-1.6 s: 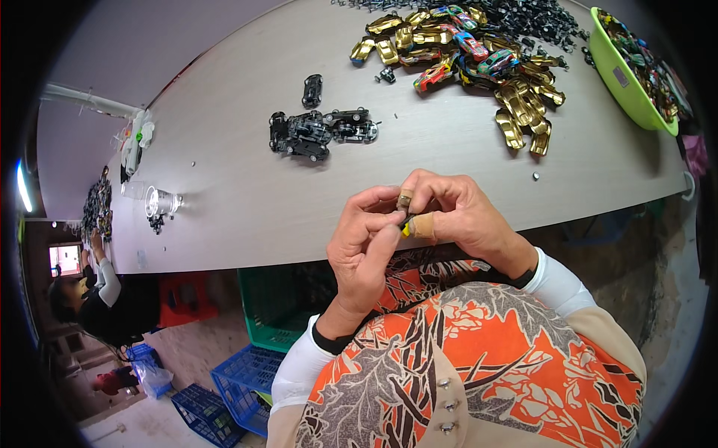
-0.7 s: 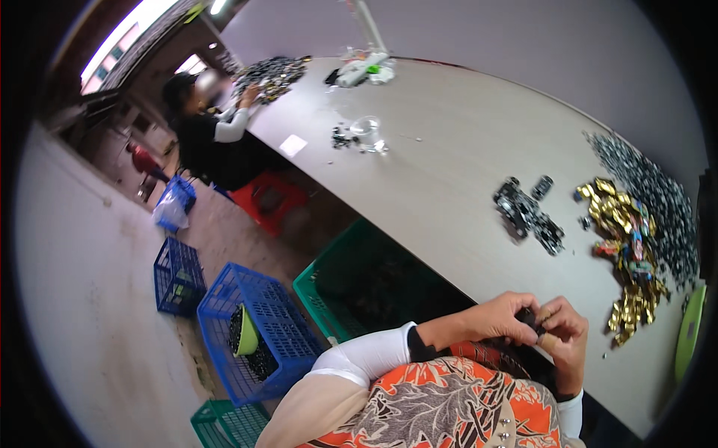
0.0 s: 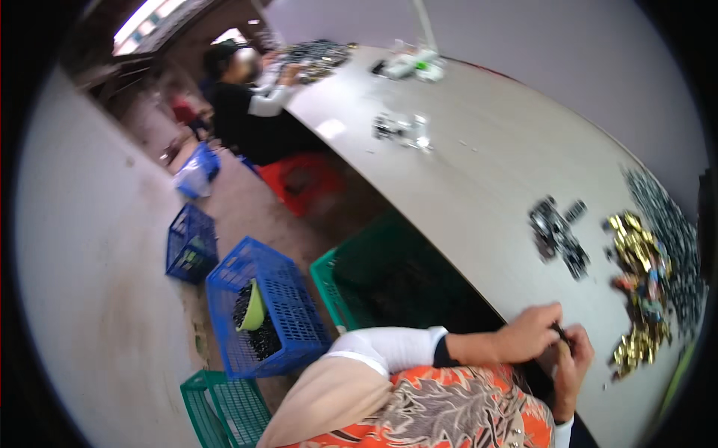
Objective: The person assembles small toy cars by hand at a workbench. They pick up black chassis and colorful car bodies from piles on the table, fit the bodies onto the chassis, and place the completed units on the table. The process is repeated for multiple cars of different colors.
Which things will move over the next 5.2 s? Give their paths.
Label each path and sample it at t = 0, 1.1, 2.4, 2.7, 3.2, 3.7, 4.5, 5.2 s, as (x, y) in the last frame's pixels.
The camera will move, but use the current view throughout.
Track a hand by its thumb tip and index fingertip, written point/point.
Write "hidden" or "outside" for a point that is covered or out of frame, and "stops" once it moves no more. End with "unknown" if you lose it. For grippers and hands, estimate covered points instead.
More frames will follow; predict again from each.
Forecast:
black toy car chassis: (577, 253) (577, 253) (577, 253) (574, 257) (575, 268) (557, 298) (547, 308) (541, 300)
red, yellow and green car body: (625, 282) (625, 282) (618, 282) (609, 297) (606, 294) (601, 303) (573, 313) (569, 317)
blue and red car body with gold interior: hidden hidden hidden hidden (629, 289) (625, 292) (623, 309) (623, 309)
left hand: (552, 328)/(551, 318) (557, 341)/(561, 339) (562, 257)/(570, 249) (570, 244)/(573, 243) (580, 258)/(577, 256) (557, 301)/(562, 292) (546, 317)/(557, 296) (538, 304)/(555, 286)
right hand: (559, 340)/(563, 342) (568, 346)/(569, 345) (620, 289)/(623, 279) (613, 300)/(615, 295) (606, 301)/(607, 300) (602, 314)/(607, 299) (570, 333)/(580, 316) (572, 326)/(573, 313)

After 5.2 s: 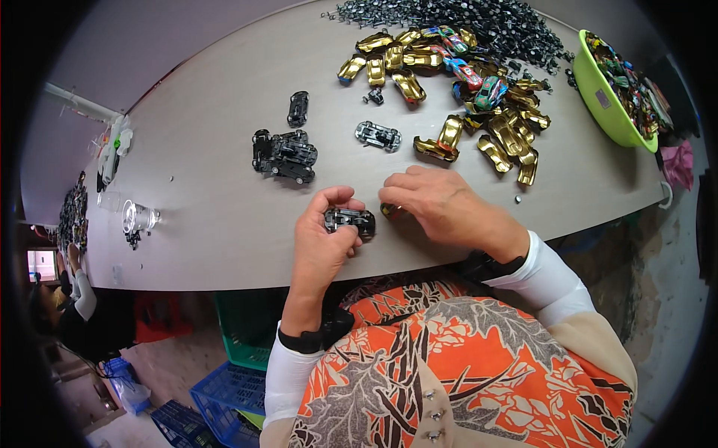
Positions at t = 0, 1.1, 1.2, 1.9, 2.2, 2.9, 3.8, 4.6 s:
small metal tool: hidden hidden hidden hidden hidden hidden (426, 231) (415, 252)
black toy car chassis: (350, 222) (368, 221) (370, 219) (375, 220) (380, 224) (391, 230) (391, 244) (394, 254)
red, yellow and green car body: (392, 208) (385, 196) (384, 202) (412, 198) (410, 205) (397, 226) (397, 235) (399, 245)
left hand: (351, 229)/(351, 193) (374, 232)/(365, 200) (376, 230)/(365, 197) (370, 228)/(375, 195) (377, 235)/(381, 201) (394, 248)/(387, 203) (406, 257)/(400, 230) (408, 263)/(404, 248)
right hand: (410, 205)/(394, 198) (394, 214)/(392, 191) (393, 218)/(391, 194) (413, 219)/(417, 188) (413, 222)/(414, 201) (409, 239)/(393, 213) (426, 239)/(421, 235) (422, 251)/(420, 248)

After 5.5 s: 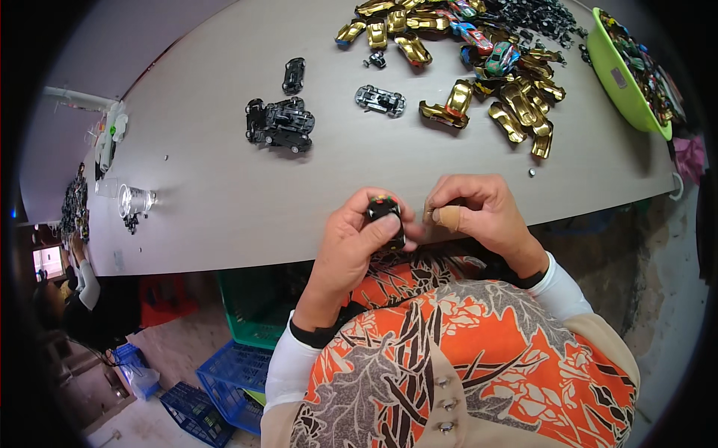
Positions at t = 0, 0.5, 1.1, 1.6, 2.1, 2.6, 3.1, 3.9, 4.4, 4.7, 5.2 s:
small metal tool: (429, 213) (423, 232) (429, 168) (431, 124) (475, 130) (446, 161) hidden hidden hidden hidden hidden
black toy car chassis: (385, 222) (395, 235) (346, 284) hidden hidden hidden hidden hidden hidden hidden hidden
red, yellow and green car body: (381, 204) (402, 223) (353, 279) hidden hidden hidden hidden hidden hidden hidden hidden
black toy car chassis: (380, 101) (380, 101) (380, 101) (380, 101) (373, 129) (387, 187) (385, 179) (383, 194) (391, 197) (396, 197) (409, 197)
black and gold striped car body: (443, 115) (443, 115) (443, 115) (443, 115) (443, 115) (431, 169) (420, 179) (424, 177) (409, 189) (405, 195) (416, 197)
left hand: (398, 216)/(400, 197) (410, 241)/(410, 228) (356, 290)/(353, 275) (339, 197)/(338, 179) (363, 141)/(360, 120) (390, 198)/(392, 177) (397, 196)/(387, 158) (385, 209)/(376, 159) (403, 218)/(389, 165) (404, 221)/(399, 177) (405, 215)/(409, 171)
right hand: (440, 217)/(434, 213) (425, 232)/(426, 230) (399, 237)/(390, 228) (444, 131)/(447, 124) (467, 138)/(466, 124) (438, 185)/(434, 157) (420, 189)/(420, 169) (427, 196)/(428, 165) (419, 207)/(415, 185) (418, 214)/(408, 192) (419, 209)/(422, 196)

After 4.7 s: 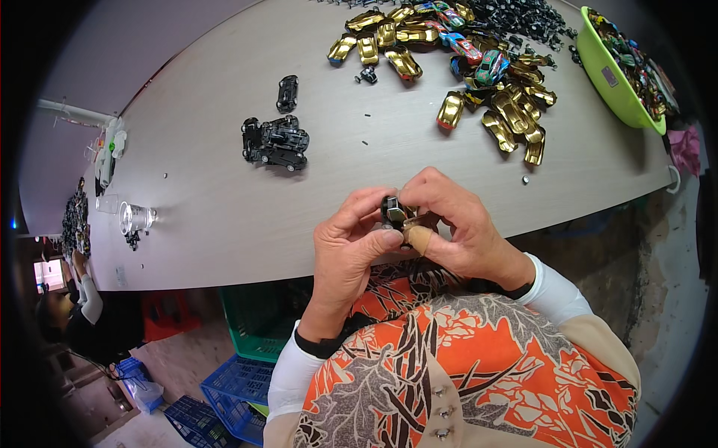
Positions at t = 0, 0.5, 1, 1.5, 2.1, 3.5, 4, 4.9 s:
black toy car chassis: (390, 213) (403, 212) (404, 220) (406, 220) (409, 232) (399, 244) (398, 246) (385, 228)
black and gold striped car body: (398, 212) (409, 212) (411, 219) (412, 216) (416, 228) (405, 234) (402, 238) hidden
left hand: (399, 236)/(393, 193) (400, 230)/(403, 186) (395, 235)/(399, 198) (402, 241)/(394, 203) (407, 251)/(399, 212) (409, 247)/(409, 229) (412, 250)/(413, 237) (385, 220)/(392, 208)
right hand: (412, 229)/(402, 208) (414, 224)/(416, 211) (418, 235)/(417, 221) (422, 235)/(422, 218) (421, 241)/(420, 224) (426, 236)/(426, 231) (423, 240)/(420, 234) (428, 241)/(419, 235)

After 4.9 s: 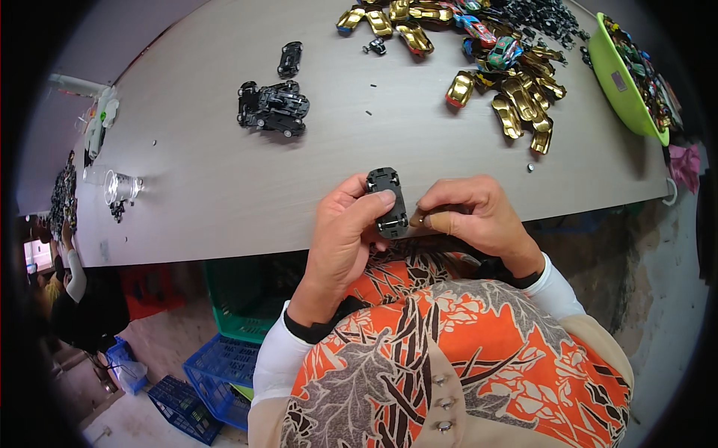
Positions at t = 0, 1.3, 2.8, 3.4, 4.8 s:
small metal tool: (420, 218) (417, 225) (412, 214) (394, 243) hidden
black toy car chassis: (387, 202) (395, 226) (379, 202) (356, 236) hidden
black toy car chassis: (289, 59) (289, 59) (289, 59) (289, 59) (339, 88)
blue and red car body with gold interior: (460, 90) (460, 90) (460, 90) (460, 90) (412, 118)
left hand: (386, 193)/(394, 182) (408, 228)/(411, 221) (382, 197)/(368, 178) (357, 235)/(343, 210) (342, 111)/(334, 93)
right hand: (430, 220)/(420, 212) (421, 223)/(422, 223) (417, 217)/(415, 207) (401, 249)/(395, 237) (430, 132)/(423, 114)

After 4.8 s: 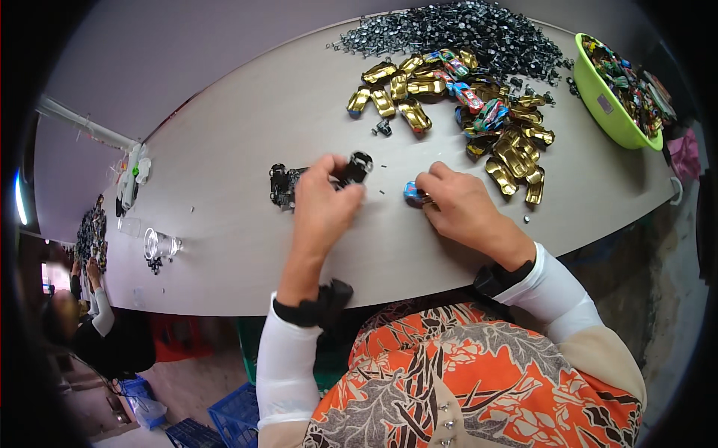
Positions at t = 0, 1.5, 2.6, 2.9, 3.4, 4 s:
black toy car chassis: (353, 171) (394, 254) (406, 258) (408, 263) (411, 270) (413, 284)
blue and red car body with gold interior: (416, 193) (424, 237) (412, 250) (412, 257) (418, 262) (418, 274)
left hand: (357, 190)/(349, 175) (401, 261)/(393, 229) (416, 273)/(409, 238) (415, 273)/(410, 238) (415, 277)/(419, 250) (422, 288)/(426, 281)
right hand: (434, 201)/(426, 187) (427, 257)/(428, 226) (424, 270)/(416, 245) (425, 277)/(411, 253) (430, 277)/(425, 262) (437, 282)/(434, 279)

